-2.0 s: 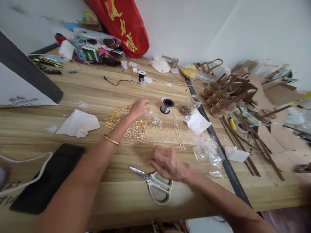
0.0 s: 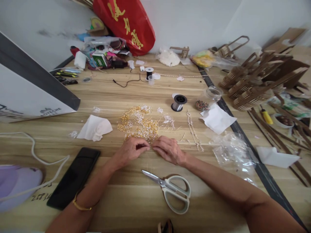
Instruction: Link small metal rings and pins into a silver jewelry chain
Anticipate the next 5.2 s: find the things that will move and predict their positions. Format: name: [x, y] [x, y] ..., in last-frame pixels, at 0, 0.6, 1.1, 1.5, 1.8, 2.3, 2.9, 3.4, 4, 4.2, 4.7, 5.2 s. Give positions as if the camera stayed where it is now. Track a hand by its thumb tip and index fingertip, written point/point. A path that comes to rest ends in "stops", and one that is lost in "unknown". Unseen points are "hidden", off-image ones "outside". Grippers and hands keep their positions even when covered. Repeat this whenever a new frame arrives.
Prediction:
left hand: [149, 148]/[149, 150] [149, 145]/[147, 147] [152, 148]/[151, 150] [152, 147]/[150, 148] [151, 147]/[150, 148] [152, 146]/[150, 148] [151, 146]/[150, 147] [149, 145]/[149, 146] [141, 145]/[143, 147] stops

